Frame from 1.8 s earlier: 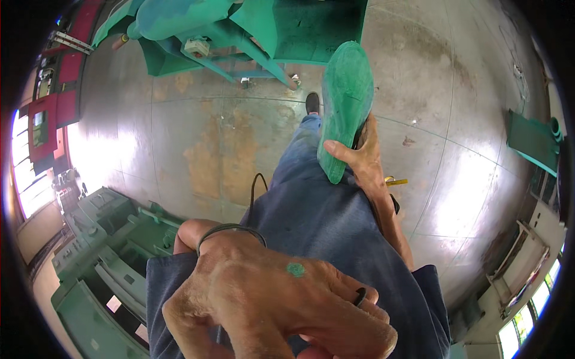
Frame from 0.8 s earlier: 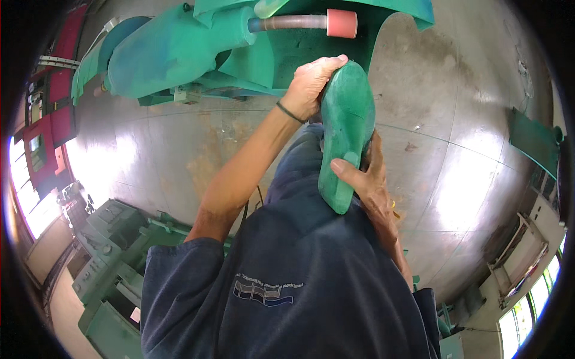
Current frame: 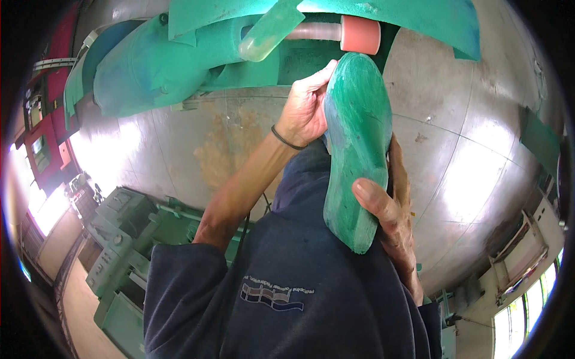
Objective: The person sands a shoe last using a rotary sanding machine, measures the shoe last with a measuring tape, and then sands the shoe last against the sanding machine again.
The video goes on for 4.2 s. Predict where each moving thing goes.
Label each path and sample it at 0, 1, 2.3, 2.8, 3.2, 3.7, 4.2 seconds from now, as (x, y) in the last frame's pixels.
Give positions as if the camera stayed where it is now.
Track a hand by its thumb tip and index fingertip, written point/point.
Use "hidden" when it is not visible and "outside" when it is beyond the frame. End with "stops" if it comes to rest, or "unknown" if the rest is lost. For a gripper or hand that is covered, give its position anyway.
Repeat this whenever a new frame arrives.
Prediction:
green shoe last: (358, 148) (426, 154) (374, 108) (363, 72) (365, 71) (372, 72) (366, 72)
left hand: (325, 63)/(348, 62) (423, 196)/(440, 154) (363, 150)/(360, 105) (359, 86)/(333, 58) (357, 77)/(335, 60) (362, 83)/(338, 59) (355, 77)/(335, 59)
right hand: (362, 186)/(376, 127) (439, 129)/(421, 115) (386, 83)/(368, 81) (379, 62)/(353, 49) (383, 65)/(357, 51) (394, 65)/(366, 49) (384, 63)/(356, 50)

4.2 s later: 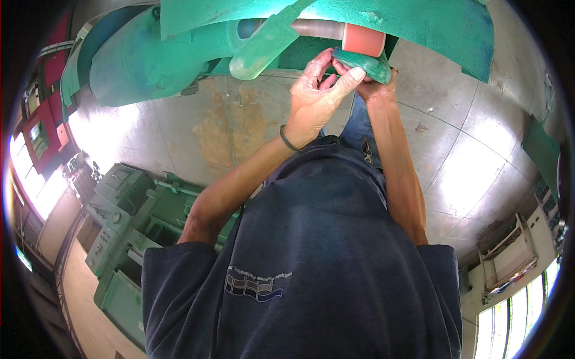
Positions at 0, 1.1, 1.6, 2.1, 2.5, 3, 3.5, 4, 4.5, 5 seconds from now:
green shoe last: (365, 66) (365, 66) (369, 70) (362, 64) (360, 62) (359, 60) (345, 57) (344, 58) (351, 60) (353, 59)
left hand: (352, 74)/(333, 51) (357, 77)/(332, 50) (361, 88)/(334, 52) (357, 77)/(332, 48) (354, 74)/(329, 52) (348, 71)/(331, 55) (332, 72)/(320, 59) (328, 81)/(315, 62) (334, 75)/(322, 59) (342, 73)/(325, 55)
right hand: (385, 56)/(357, 40) (384, 53)/(361, 39) (394, 57)/(359, 37) (386, 57)/(355, 38) (381, 52)/(353, 37) (378, 49)/(353, 34) (374, 45)/(344, 35) (378, 45)/(345, 37) (375, 49)/(348, 33) (377, 50)/(347, 35)

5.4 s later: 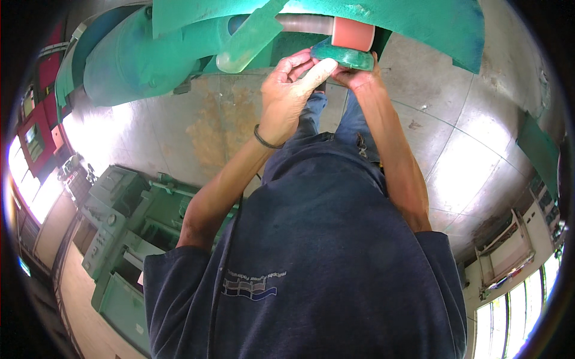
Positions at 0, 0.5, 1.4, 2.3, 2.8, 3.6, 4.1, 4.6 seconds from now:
green shoe last: (342, 56) (343, 55) (345, 68) (341, 54) (342, 56) (342, 54) (341, 63) (352, 85)
left hand: (326, 66)/(316, 55) (323, 66)/(321, 60) (328, 39)/(346, 43) (324, 35)/(345, 38) (323, 34)/(345, 39) (325, 33)/(347, 35) (325, 43)/(343, 47) (336, 68)/(348, 70)
right hand: (370, 46)/(337, 35) (368, 39)/(348, 26) (378, 75)/(352, 63) (365, 70)/(366, 56) (367, 69)/(366, 57) (361, 71)/(369, 54) (343, 87)/(367, 70) (350, 103)/(357, 87)

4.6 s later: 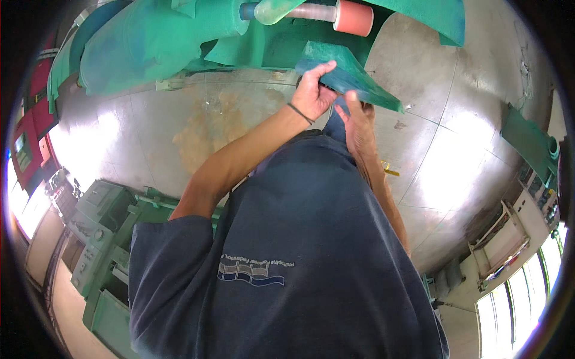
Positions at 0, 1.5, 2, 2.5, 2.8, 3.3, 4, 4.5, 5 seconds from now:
green shoe last: (346, 77) (384, 69) (378, 66) (389, 72) (389, 72) (365, 120) (341, 156) (354, 153) (349, 154)
left hand: (330, 62)/(341, 64) (392, 68)/(363, 43) (390, 64)/(365, 43) (406, 73)/(359, 48) (410, 75)/(361, 45) (371, 107)/(371, 86) (352, 133)/(352, 120) (324, 148)/(357, 140) (295, 139)/(351, 141)
right hand: (346, 93)/(350, 80) (387, 90)/(389, 64) (385, 86)/(388, 62) (392, 95)/(399, 67) (395, 97)/(400, 68) (386, 126)/(359, 120) (318, 195)/(355, 151) (358, 151)/(338, 143) (352, 155)/(334, 149)

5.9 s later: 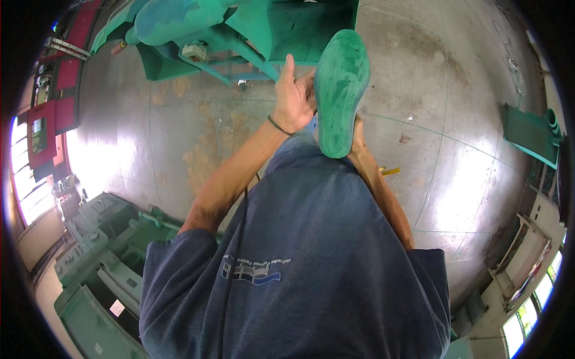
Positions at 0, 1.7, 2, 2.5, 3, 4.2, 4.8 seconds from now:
green shoe last: (341, 92) (333, 92) (332, 92) (332, 93) (339, 93) (331, 84) (328, 88)
left hand: (288, 56)/(335, 66) (335, 63)/(327, 59) (314, 47)/(321, 54) (357, 83)/(319, 51) (313, 27)/(325, 38) (327, 67)/(340, 66) (344, 85)/(325, 59)
right hand: (346, 107)/(327, 107) (350, 100)/(334, 96) (350, 100)/(333, 96) (354, 95)/(336, 94) (364, 99)/(332, 94) (343, 119)/(347, 97) (323, 127)/(334, 117)

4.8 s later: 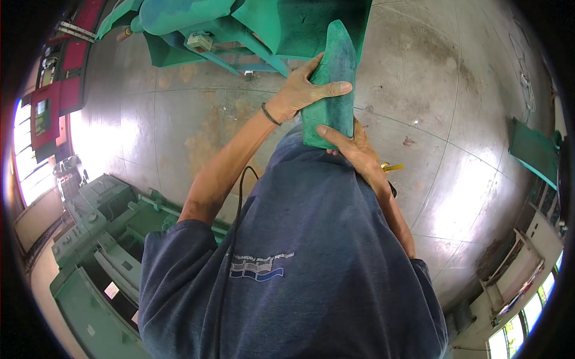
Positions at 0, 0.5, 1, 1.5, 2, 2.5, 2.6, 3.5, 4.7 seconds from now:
green shoe last: (332, 90) (334, 83) (339, 80) (337, 80) (336, 74) (368, 88) (365, 95) (358, 91) (345, 58)
left hand: (348, 89)/(332, 58) (310, 42)/(351, 68) (305, 45)/(355, 63) (298, 47)/(353, 61) (299, 48)/(343, 53) (357, 117)/(367, 77) (360, 118)/(376, 80) (355, 132)/(362, 66) (326, 13)/(337, 22)
right hand: (323, 130)/(336, 119) (316, 130)/(365, 84) (323, 126)/(371, 84) (324, 128)/(370, 83) (330, 137)/(371, 90) (341, 123)/(343, 83) (344, 112)/(349, 68) (352, 86)/(361, 51) (356, 41)/(333, 55)

